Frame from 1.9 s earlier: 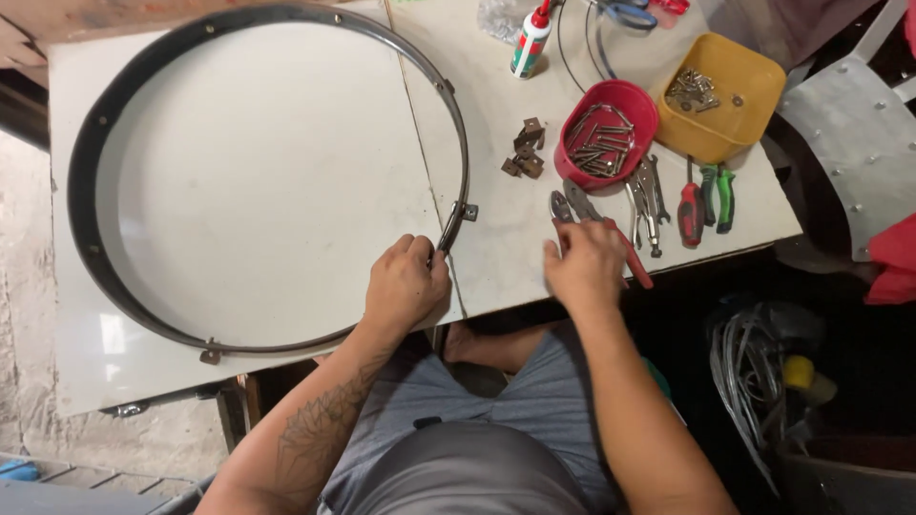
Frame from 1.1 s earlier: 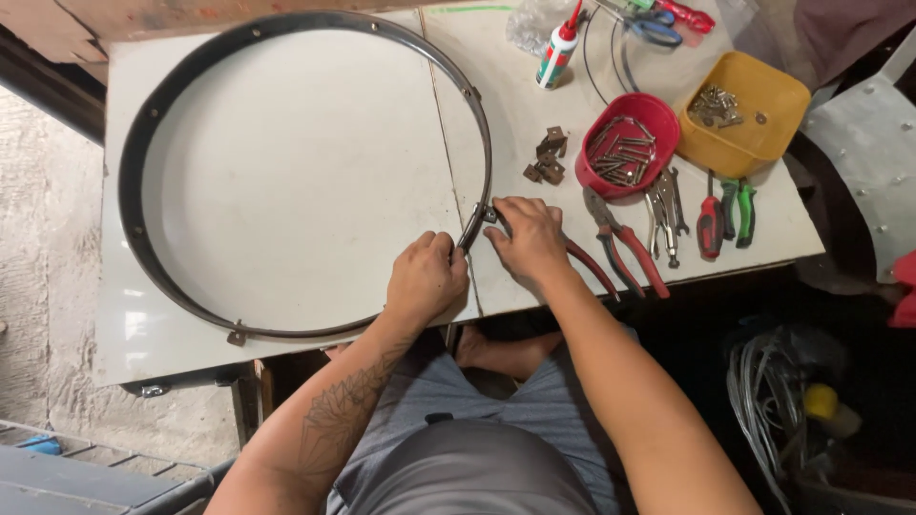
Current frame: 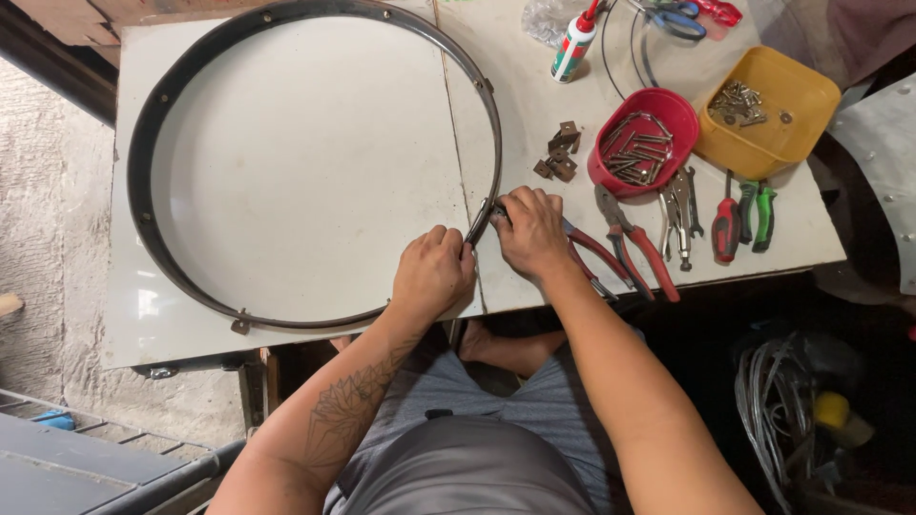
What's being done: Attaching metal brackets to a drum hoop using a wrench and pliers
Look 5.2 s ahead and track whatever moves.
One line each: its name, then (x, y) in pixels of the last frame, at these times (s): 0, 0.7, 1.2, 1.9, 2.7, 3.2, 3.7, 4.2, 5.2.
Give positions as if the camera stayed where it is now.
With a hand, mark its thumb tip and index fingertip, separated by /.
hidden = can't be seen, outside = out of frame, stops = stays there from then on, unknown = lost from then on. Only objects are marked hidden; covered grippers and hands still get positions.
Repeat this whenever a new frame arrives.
slip-joint pliers with dark red handles: (575, 240) (573, 237) (557, 243) (571, 235) (581, 261) (581, 264) (582, 269) (587, 254) (579, 270)
small silver wrench: (472, 233) (475, 233) (474, 233) (474, 233) (474, 232) (471, 232) (468, 210) (537, 276) (515, 274)
left hand: (465, 251)/(453, 256) (467, 250)/(456, 256) (467, 249)/(456, 254) (466, 250)/(454, 255) (467, 248)/(454, 254) (465, 247)/(453, 252) (461, 243)/(464, 237) (548, 310)/(534, 297) (523, 292)/(508, 314)
right hand: (493, 218)/(501, 207) (574, 266)/(593, 263) (569, 266)/(581, 264) (579, 264)/(578, 271) (571, 278)/(561, 298) (558, 324)/(548, 296) (551, 310)/(552, 294) (590, 277)/(566, 308) (594, 274)/(591, 313)

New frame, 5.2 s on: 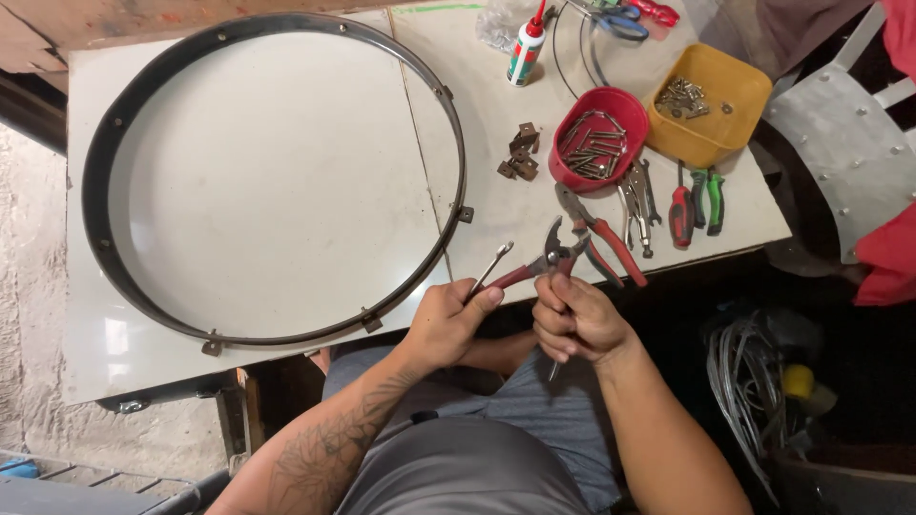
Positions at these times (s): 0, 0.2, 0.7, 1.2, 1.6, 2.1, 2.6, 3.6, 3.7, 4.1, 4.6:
slip-joint pliers with dark red handles: (544, 267) (539, 247) (541, 247) (543, 232) (539, 252) (517, 243) (500, 226) stops
small silver wrench: (484, 276) (485, 267) (479, 265) (472, 252) (488, 263) (408, 231) (388, 229) (391, 227) (391, 217) (401, 201) hidden
left hand: (493, 294)/(481, 316) (495, 283)/(478, 306) (495, 279)/(482, 309) (490, 270)/(482, 301) (497, 268)/(499, 311) (409, 242)/(414, 268) (388, 240)/(397, 263) (385, 242)/(386, 239) (384, 235)/(386, 230) (389, 222)/(393, 217) (422, 196)/(421, 201)
right hand: (558, 270)/(559, 308) (541, 268)/(537, 279) (557, 252)/(544, 286) (548, 255)/(542, 293) (526, 279)/(525, 308) (527, 280)/(520, 252) (515, 259)/(512, 237) (500, 247)/(513, 231) (498, 248)/(518, 228) (492, 247)/(516, 212) (491, 245)/(515, 213)

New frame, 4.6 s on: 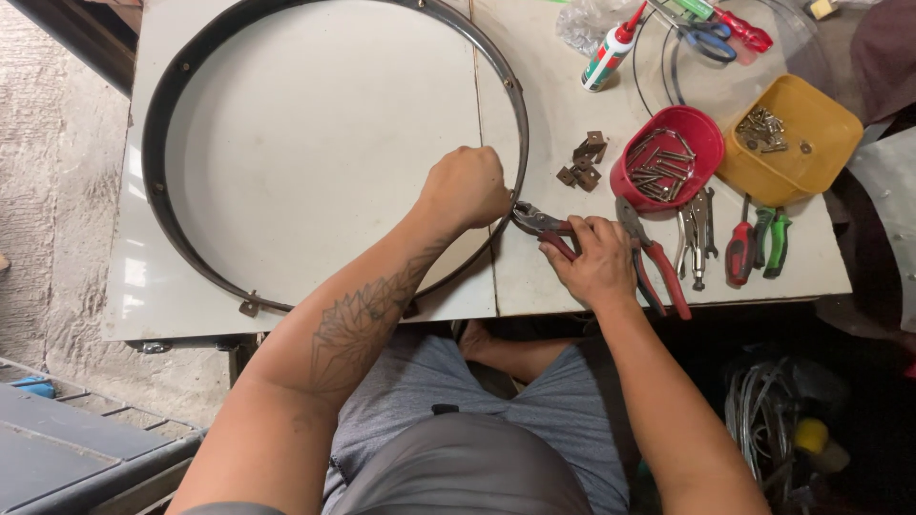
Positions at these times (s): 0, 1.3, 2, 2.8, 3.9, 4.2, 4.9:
left hand: (485, 189)/(482, 194) (521, 191)/(510, 191) (462, 252)/(451, 253) (525, 153)/(511, 158) (499, 201)/(482, 208) (512, 180)/(499, 184) (524, 191)/(502, 198)

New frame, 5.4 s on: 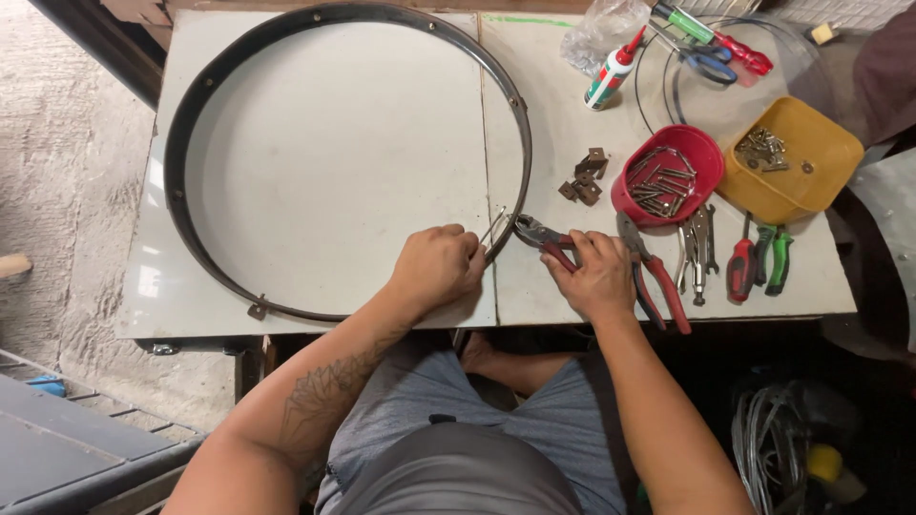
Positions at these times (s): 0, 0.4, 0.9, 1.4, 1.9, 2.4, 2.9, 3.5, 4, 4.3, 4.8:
small silver wrench: (485, 235) (487, 236) (489, 238) (492, 240) (435, 205) (425, 215) (431, 220) (478, 213) (484, 223) (487, 229) (493, 239)
left hand: (483, 249)/(464, 261) (515, 202)/(493, 212) (510, 223)/(487, 232) (491, 247)/(467, 256) (439, 236)/(429, 229) (402, 244)/(396, 240) (414, 244)/(404, 241) (466, 215)/(460, 213) (522, 194)/(515, 199) (513, 227)/(508, 222) (480, 278)/(478, 253)

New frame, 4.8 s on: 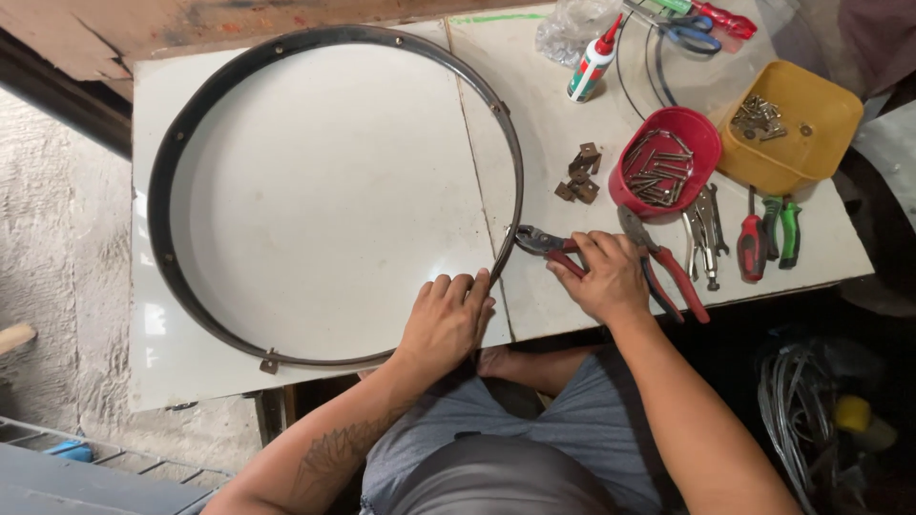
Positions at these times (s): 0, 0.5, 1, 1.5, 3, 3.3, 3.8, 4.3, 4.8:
left hand: (490, 304)/(483, 278) (497, 250)/(475, 257) (527, 196)/(512, 197) (496, 285)/(486, 289) (516, 197)/(496, 210) (517, 194)/(499, 206) (502, 267)/(483, 276) (487, 271)/(467, 285) (511, 226)/(490, 237)

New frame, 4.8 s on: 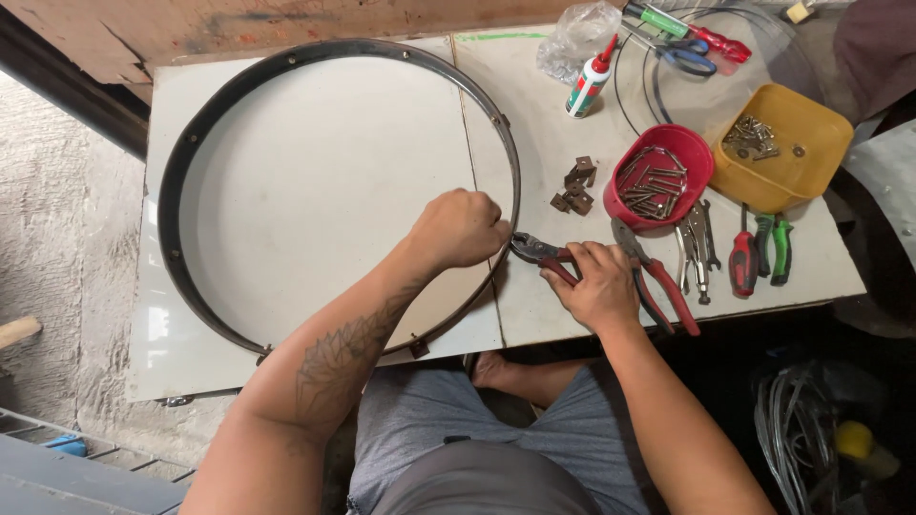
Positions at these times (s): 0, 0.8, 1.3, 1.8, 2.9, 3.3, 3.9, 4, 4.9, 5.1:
slip-joint pliers with dark red handles: (550, 256) (550, 255) (549, 261) (551, 256) (548, 259) (559, 265) (614, 282) stops
red and black screwdriver: (743, 262) (743, 262) (743, 262) (743, 262) (743, 262) (743, 262) (743, 262) (743, 262) (732, 245) (729, 241)
left hand: (505, 228)/(484, 238) (489, 286)/(472, 293) (479, 280)/(458, 293) (503, 224)/(481, 242) (484, 300)/(468, 306) (479, 296)/(461, 306) (474, 293)/(456, 306) (474, 294)/(456, 307) stops
right hand: (544, 275)/(570, 246) (543, 273)/(570, 245) (544, 275)/(568, 246) (544, 275)/(569, 247) (542, 277)/(567, 247) (554, 279)/(579, 276) (675, 238)/(685, 245) (706, 244)/(710, 252) (714, 243)/(738, 246) (710, 233)/(711, 232)

